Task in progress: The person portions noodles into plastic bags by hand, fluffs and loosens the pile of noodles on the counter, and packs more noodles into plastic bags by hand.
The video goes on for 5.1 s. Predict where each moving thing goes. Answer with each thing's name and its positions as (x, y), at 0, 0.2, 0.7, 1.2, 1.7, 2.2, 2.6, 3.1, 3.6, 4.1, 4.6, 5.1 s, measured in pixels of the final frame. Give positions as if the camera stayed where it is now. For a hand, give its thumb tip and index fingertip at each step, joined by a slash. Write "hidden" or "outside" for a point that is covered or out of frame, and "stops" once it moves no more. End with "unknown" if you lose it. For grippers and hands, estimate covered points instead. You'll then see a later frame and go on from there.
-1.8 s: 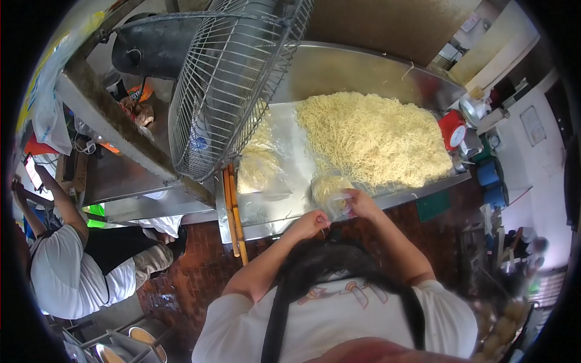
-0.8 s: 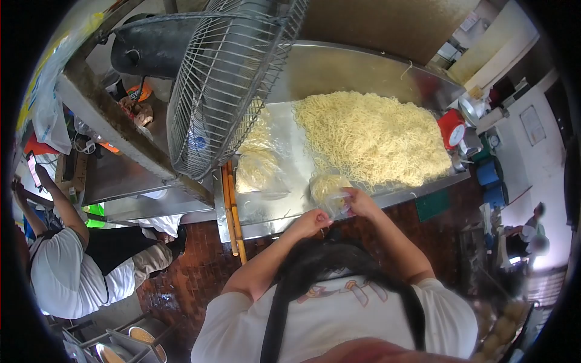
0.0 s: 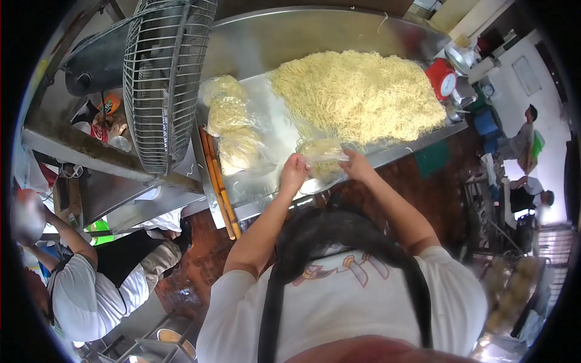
clear plastic bag of noodles: (322, 159) (322, 160) (321, 162) (320, 162) (321, 161) (320, 161) (319, 161) (317, 160) (316, 159) (317, 159) (323, 160) (376, 150)
left hand: (302, 158)/(305, 161) (301, 157)/(303, 160) (316, 176)/(309, 168) (313, 177)/(305, 167) (314, 175)/(311, 170) (320, 188)/(313, 173) (311, 178)/(308, 167) (310, 176)/(306, 175) (311, 180)/(307, 176) (314, 179)/(310, 175) (303, 157)/(309, 159) (355, 130)/(357, 133)
right hand: (340, 162)/(343, 153) (340, 165)/(343, 157) (336, 168)/(342, 162) (336, 167)/(339, 159) (334, 165)/(338, 159) (337, 171)/(341, 163) (337, 166)/(339, 160) (333, 165)/(335, 158) (330, 164)/(333, 157) (331, 163)/(334, 156) (347, 160)/(348, 152) (402, 134)/(396, 126)

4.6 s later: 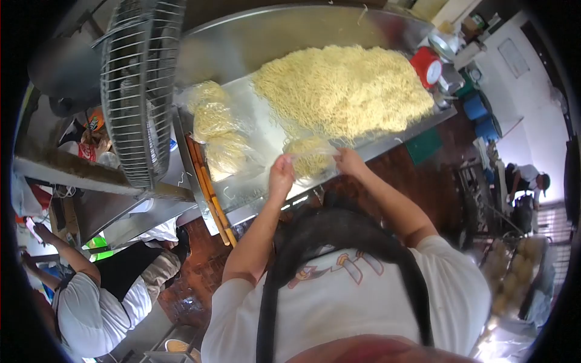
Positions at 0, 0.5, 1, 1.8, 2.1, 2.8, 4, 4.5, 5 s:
clear plastic bag of noodles: (310, 158) (348, 146) (382, 144) (386, 130) (424, 86) (454, 48) (455, 45) (391, 116) (248, 174)
left hand: (289, 157)/(295, 159) (338, 126)/(342, 128) (390, 121)/(389, 125) (415, 93)/(415, 98) (433, 54)/(430, 58) (442, 81)/(432, 76) (440, 86)/(431, 80) (415, 103)/(402, 89) (262, 134)/(254, 138)
right hand: (335, 157)/(336, 148) (389, 126)/(382, 117) (418, 129)/(412, 126) (408, 127)/(401, 120) (445, 73)/(441, 74) (462, 44)/(460, 43) (460, 40)/(457, 33) (426, 84)/(423, 87) (405, 105)/(393, 101)

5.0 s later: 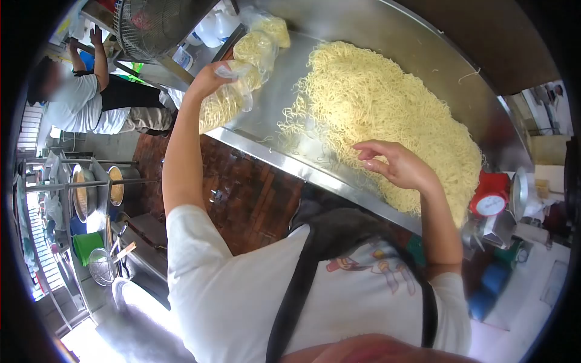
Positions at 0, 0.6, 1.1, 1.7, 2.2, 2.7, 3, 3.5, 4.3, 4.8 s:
clear plastic bag: hidden hidden hidden hidden hidden (549, 220) (540, 204) (422, 243) (300, 158) (253, 133)
left hand: (232, 78)/(226, 76) (222, 76)/(217, 72) (319, 87)/(314, 73) (464, 208)/(462, 198) (464, 210)/(462, 201) (465, 214)/(463, 205) (460, 221)/(458, 212) (381, 215)/(391, 214) (272, 154)/(273, 156) (226, 119)/(231, 124)
right hand: (365, 166)/(358, 149) (384, 172)/(380, 156) (466, 196)/(465, 187) (530, 225)/(532, 223) (534, 217)/(536, 214) (557, 222)/(560, 224) (531, 219)/(535, 213) (461, 245)/(435, 261) (365, 135)/(366, 120) (333, 103)/(340, 81)

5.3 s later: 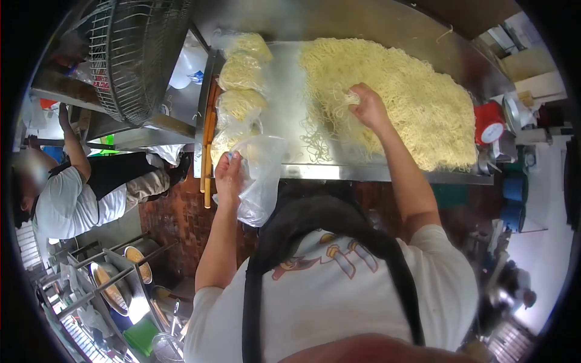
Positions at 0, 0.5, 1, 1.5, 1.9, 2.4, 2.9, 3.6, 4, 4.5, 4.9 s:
clear plastic bag: (259, 179) (279, 186) (288, 182) (287, 163) (289, 159) (314, 61) (367, 62) (304, 105) (308, 114) (315, 120) (310, 125)
handful of yellow noodles: (340, 109) (339, 122) (340, 93) (354, 110) (342, 104) (424, 24) (358, 80) (301, 104) (301, 107) (312, 104) (303, 120)
left hand: (236, 153)/(241, 156) (259, 164)/(263, 167) (264, 162)/(268, 167) (264, 143)/(267, 147) (266, 134)/(270, 140) (286, 27)/(279, 35) (369, 130)/(373, 127) (317, 131)/(312, 130) (307, 127)/(306, 127) (311, 118)/(309, 122) (321, 139)/(317, 143)
right hand: (351, 109)/(349, 92) (340, 115)/(335, 105) (335, 99)/(329, 85) (349, 110)/(344, 94) (347, 108)/(346, 91) outside (359, 73)/(348, 48) (325, 113)/(315, 103) (343, 133)/(339, 125) (330, 109)/(320, 95) (316, 112)/(299, 108)

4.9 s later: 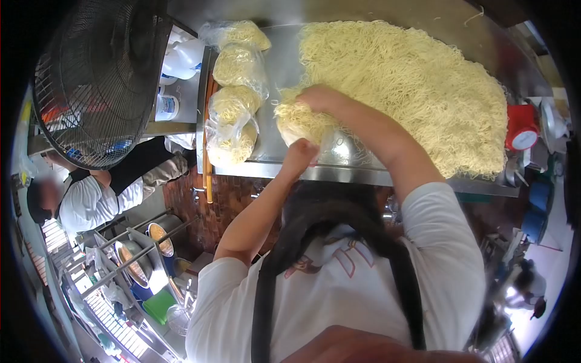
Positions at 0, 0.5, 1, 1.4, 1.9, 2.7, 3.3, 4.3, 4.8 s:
clear plastic bag: (303, 127) (292, 115) (284, 118) (306, 130) (305, 125) (298, 123) (293, 119) (298, 124) (290, 126)
handful of yellow noodles: (300, 118) (286, 114) (279, 118) (301, 132) (298, 129) (294, 119) (286, 117) (297, 122) (287, 124)
left hand: (314, 144)/(311, 147) (321, 129)/(327, 127) (330, 124)/(329, 126) (324, 119)/(317, 98) (295, 120)/(292, 105) (295, 118)/(297, 103) (314, 112)/(313, 110) (277, 104)/(282, 104) (313, 128)/(313, 113)
right hand: (314, 109)/(296, 104) (295, 89)/(294, 90) (303, 116)/(296, 106) (331, 123)/(322, 118) (324, 90)/(312, 77) (416, 65)/(416, 64) (311, 111)/(306, 98) (329, 130)/(317, 117) (337, 129)/(329, 108)

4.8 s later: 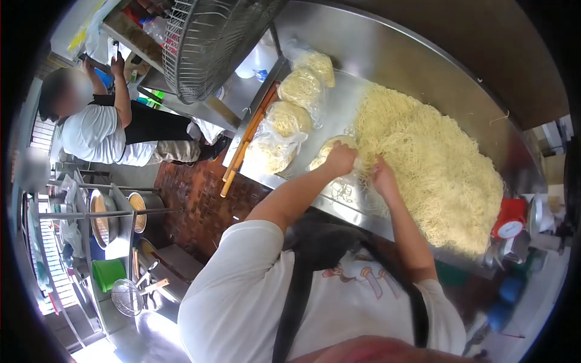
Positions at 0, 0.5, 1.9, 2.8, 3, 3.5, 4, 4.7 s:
clear plastic bag: (331, 159) (342, 172) (344, 167) (336, 165) (340, 165) (345, 168) (345, 165) (451, 263)
handful of yellow noodles: (330, 156) (338, 175) (343, 168) (334, 164) (339, 162) (345, 168) (343, 166) (447, 266)
left hand: (350, 169)/(354, 156) (352, 167)/(352, 155) (339, 149)/(342, 146) (355, 184)/(362, 169) (349, 180)/(353, 176) (334, 177)/(333, 157) (328, 161)/(332, 164) (454, 230)/(451, 234)
right hand: (373, 175)/(373, 157) (370, 149)/(368, 140) (353, 162)/(350, 152) (363, 183)/(359, 177) (397, 164)/(396, 160) (449, 150)/(453, 148) (365, 160)/(368, 152) (458, 251)/(475, 245)

